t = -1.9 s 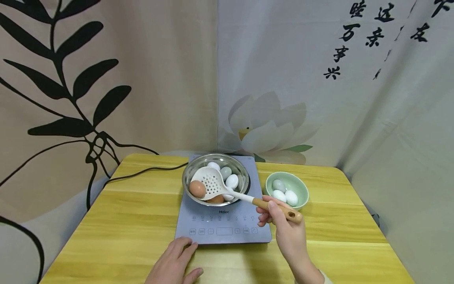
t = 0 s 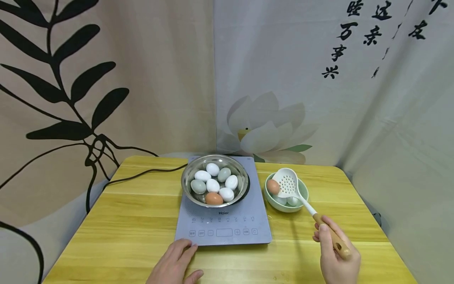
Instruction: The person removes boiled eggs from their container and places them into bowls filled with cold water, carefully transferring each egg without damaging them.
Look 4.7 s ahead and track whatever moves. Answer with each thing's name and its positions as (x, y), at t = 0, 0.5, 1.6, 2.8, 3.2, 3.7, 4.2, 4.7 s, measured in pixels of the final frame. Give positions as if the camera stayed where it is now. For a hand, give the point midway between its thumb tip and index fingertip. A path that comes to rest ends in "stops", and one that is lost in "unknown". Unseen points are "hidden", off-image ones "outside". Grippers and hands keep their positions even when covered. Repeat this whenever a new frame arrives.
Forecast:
white slotted spoon with wooden handle: (307, 205) (306, 203) (311, 205) (251, 185) (229, 188) (222, 195) (220, 198) (223, 193)
right hand: (318, 220) (311, 223) (318, 226) (267, 208) (238, 213) (224, 223) (221, 227) (228, 215)

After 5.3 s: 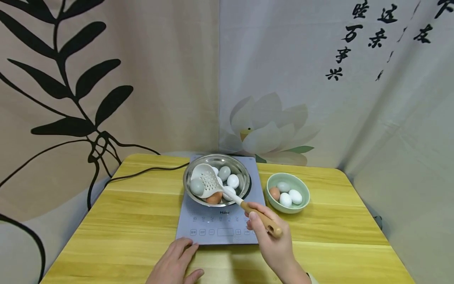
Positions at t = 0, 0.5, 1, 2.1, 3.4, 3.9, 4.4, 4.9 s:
white slotted spoon with wooden handle: (231, 195) (234, 197) (235, 198) (236, 198) (320, 204) (314, 208) (313, 206) (318, 204)
grey-green egg: (197, 186) (198, 182) (200, 181) (200, 180) (290, 174) (281, 183) (279, 183) (276, 183)
right hand: (245, 210) (251, 210) (253, 211) (255, 209) (342, 217) (334, 220) (322, 222) (325, 222)

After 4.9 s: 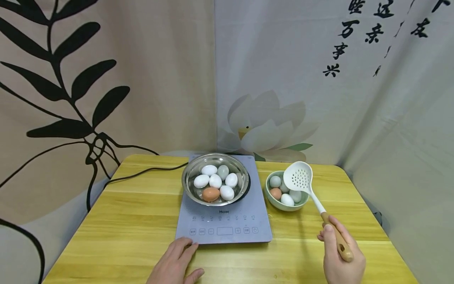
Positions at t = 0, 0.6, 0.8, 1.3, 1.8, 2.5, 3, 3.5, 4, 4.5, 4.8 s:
white slotted spoon with wooden handle: (316, 202) (319, 202) (322, 202) (282, 200) (245, 196) (236, 203) (241, 197) (242, 197) (245, 194) (278, 187) (307, 191)
brown egg: (211, 194) (211, 194) (211, 194) (211, 194) (211, 194) (204, 195) (200, 193) (198, 188) (204, 181) (238, 165) (268, 165)
right hand: (324, 219) (327, 220) (330, 221) (305, 219) (257, 227) (251, 232) (262, 213) (263, 203) (270, 199) (305, 197) (333, 201)

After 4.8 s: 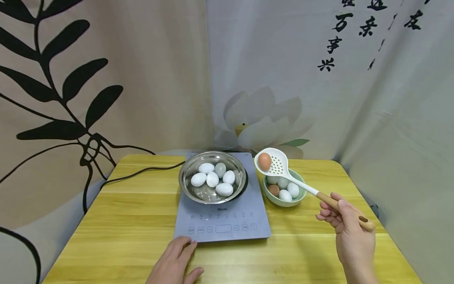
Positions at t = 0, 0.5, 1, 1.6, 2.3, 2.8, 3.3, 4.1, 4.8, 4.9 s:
white slotted spoon with wooden handle: (304, 186) (327, 201) (325, 206) (321, 202) (324, 201) (327, 200) (325, 189) (255, 193) (247, 192) (245, 192)
brown egg: (265, 162) (289, 175) (288, 183) (286, 182) (282, 184) stops
white egg: (224, 189) (224, 189) (224, 189) (224, 189) (224, 189) (224, 189) (224, 189) (224, 189) (214, 195) (211, 195)
right hand: (330, 195) (350, 211) (345, 216) (335, 212) (334, 215) (338, 216) (330, 219) (271, 226) (266, 218) (263, 217)

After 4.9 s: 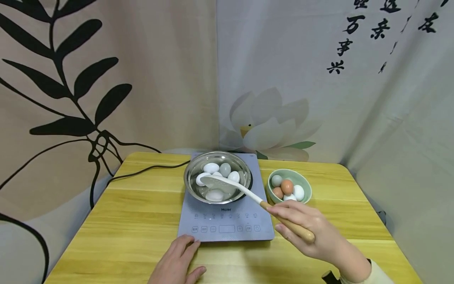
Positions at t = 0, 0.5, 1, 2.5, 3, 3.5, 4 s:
white slotted spoon with wooden handle: (250, 193) (242, 190) (244, 192) (240, 193) (247, 191) (282, 195) (325, 206)
white egg: (215, 195) (202, 190) (201, 188) (199, 180) (205, 176) (241, 171) (286, 175)
right hand: (268, 219) (263, 206) (265, 199) (264, 193) (273, 194) (313, 204) (356, 216)

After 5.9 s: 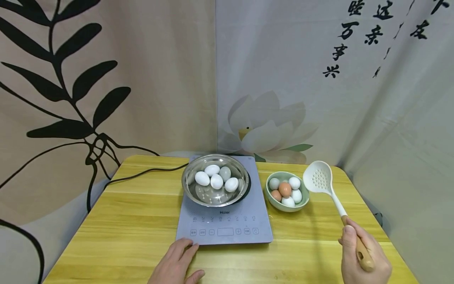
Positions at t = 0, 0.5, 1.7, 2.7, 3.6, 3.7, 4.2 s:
white slotted spoon with wooden handle: (338, 204) (317, 201) (232, 181) (229, 195) (239, 198) (240, 198) (241, 195)
white egg: (202, 178) (202, 178) (202, 178) (199, 190) (200, 192) (200, 191) (201, 185)
right hand: (344, 223) (343, 216) (236, 203) (234, 221) (260, 208) (261, 204) (268, 197)

